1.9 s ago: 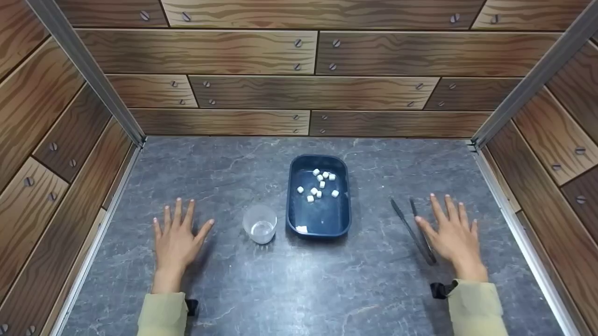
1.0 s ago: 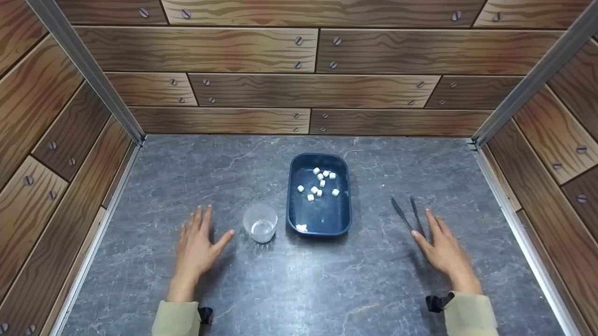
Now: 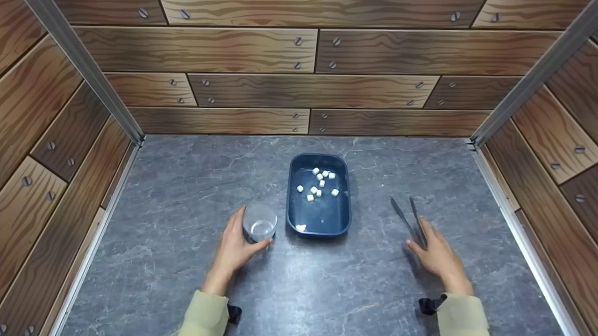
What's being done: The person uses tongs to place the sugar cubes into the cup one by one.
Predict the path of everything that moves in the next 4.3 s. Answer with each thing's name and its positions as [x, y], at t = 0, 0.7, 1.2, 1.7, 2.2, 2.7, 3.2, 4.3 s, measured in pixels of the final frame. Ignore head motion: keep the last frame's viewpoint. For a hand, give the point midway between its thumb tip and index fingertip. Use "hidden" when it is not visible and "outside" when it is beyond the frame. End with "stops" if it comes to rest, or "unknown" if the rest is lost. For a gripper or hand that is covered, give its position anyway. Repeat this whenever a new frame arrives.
metal tongs: [412, 222] [407, 223] [407, 221] [407, 222] [408, 222] [406, 221] [403, 219] [359, 207]
right hand: [417, 231] [414, 231] [415, 238] [416, 237] [421, 239] [424, 233] [417, 233] [376, 222]

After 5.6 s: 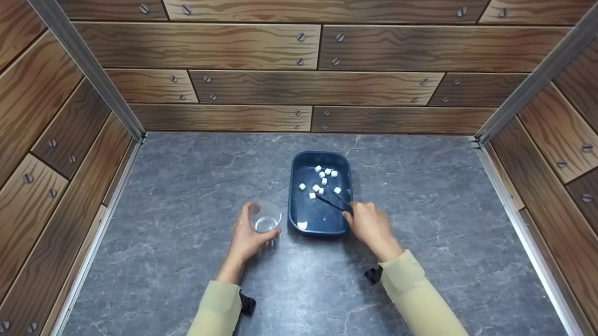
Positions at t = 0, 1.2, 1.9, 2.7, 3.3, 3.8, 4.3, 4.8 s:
metal tongs: [337, 201] [334, 198] [334, 198] [333, 198] [335, 200] [329, 205] [315, 209] [290, 217]
white sugar cube: [321, 190] [321, 190] [321, 190] [321, 191] [323, 191] [315, 195] [299, 197] [271, 210]
right hand: [354, 215] [352, 212] [351, 211] [352, 209] [354, 214] [349, 219] [336, 224] [313, 232]

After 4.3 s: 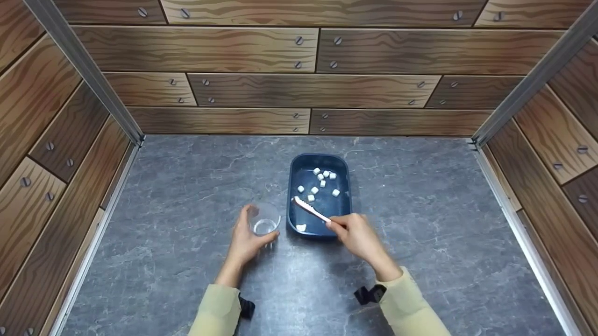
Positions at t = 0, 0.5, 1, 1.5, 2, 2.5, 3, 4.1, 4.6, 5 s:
metal tongs: [314, 211] [289, 219] [301, 214] [320, 208] stops
white sugar cube: [297, 199] [270, 212] [268, 221] stops
right hand: [334, 226] [312, 234] [321, 228] [338, 221] stops

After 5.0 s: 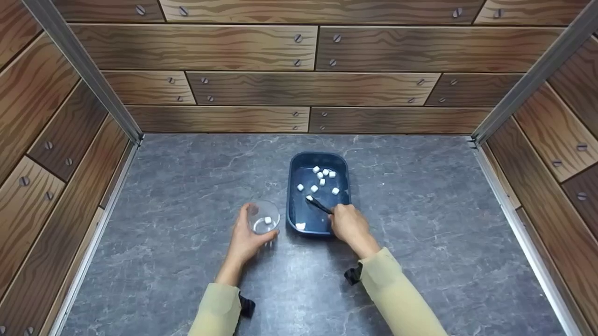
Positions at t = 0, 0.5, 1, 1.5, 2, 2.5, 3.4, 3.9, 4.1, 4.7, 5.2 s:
metal tongs: [320, 206] [320, 206] [314, 206] [299, 211] [288, 217] [297, 212] [325, 196] [327, 192] [326, 193] stops
white sugar cube: [309, 198] [307, 195] [299, 194] [281, 199] [264, 230] stops
right hand: [339, 220] [337, 217] [334, 219] [321, 223] [307, 231] [318, 224] [343, 208] stops

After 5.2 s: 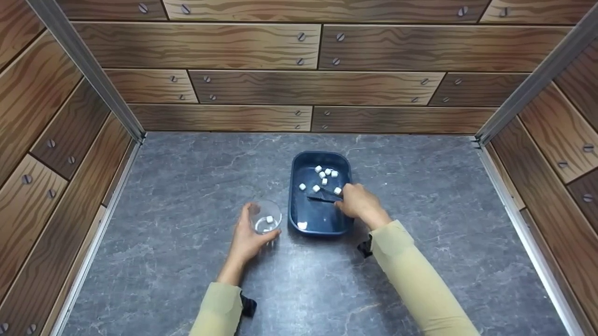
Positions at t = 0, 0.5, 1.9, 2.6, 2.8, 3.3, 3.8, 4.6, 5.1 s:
metal tongs: [326, 196] [325, 194] [324, 198] [317, 200] [315, 201] [298, 208] [291, 211] [312, 202] [321, 198]
white sugar cube: [317, 189] [315, 189] [311, 192] [302, 191] [298, 190] [279, 197] [259, 225] stops
right hand: [347, 207] [348, 203] [343, 210] [340, 212] [336, 213] [321, 220] [314, 226] [330, 213] [340, 207]

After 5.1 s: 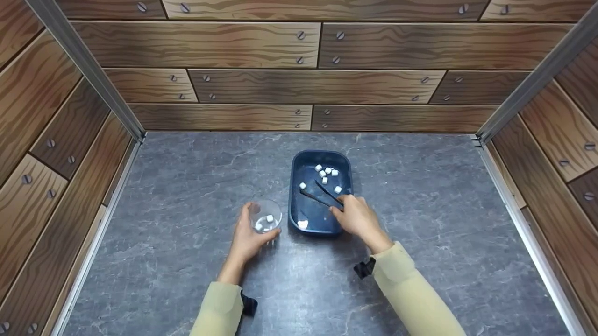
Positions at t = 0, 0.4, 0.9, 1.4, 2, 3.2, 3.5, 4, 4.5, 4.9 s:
metal tongs: [321, 197] [320, 198] [317, 197] [316, 191] [315, 191] [314, 193] [313, 194] [316, 194] [302, 203] [291, 211]
white sugar cube: [303, 186] [303, 186] [303, 186] [303, 186] [303, 185] [303, 184] [302, 183] [303, 181] [285, 191] [271, 222]
right hand: [341, 206] [340, 211] [337, 210] [338, 204] [337, 203] [334, 208] [333, 210] [333, 209] [323, 217] [313, 225]

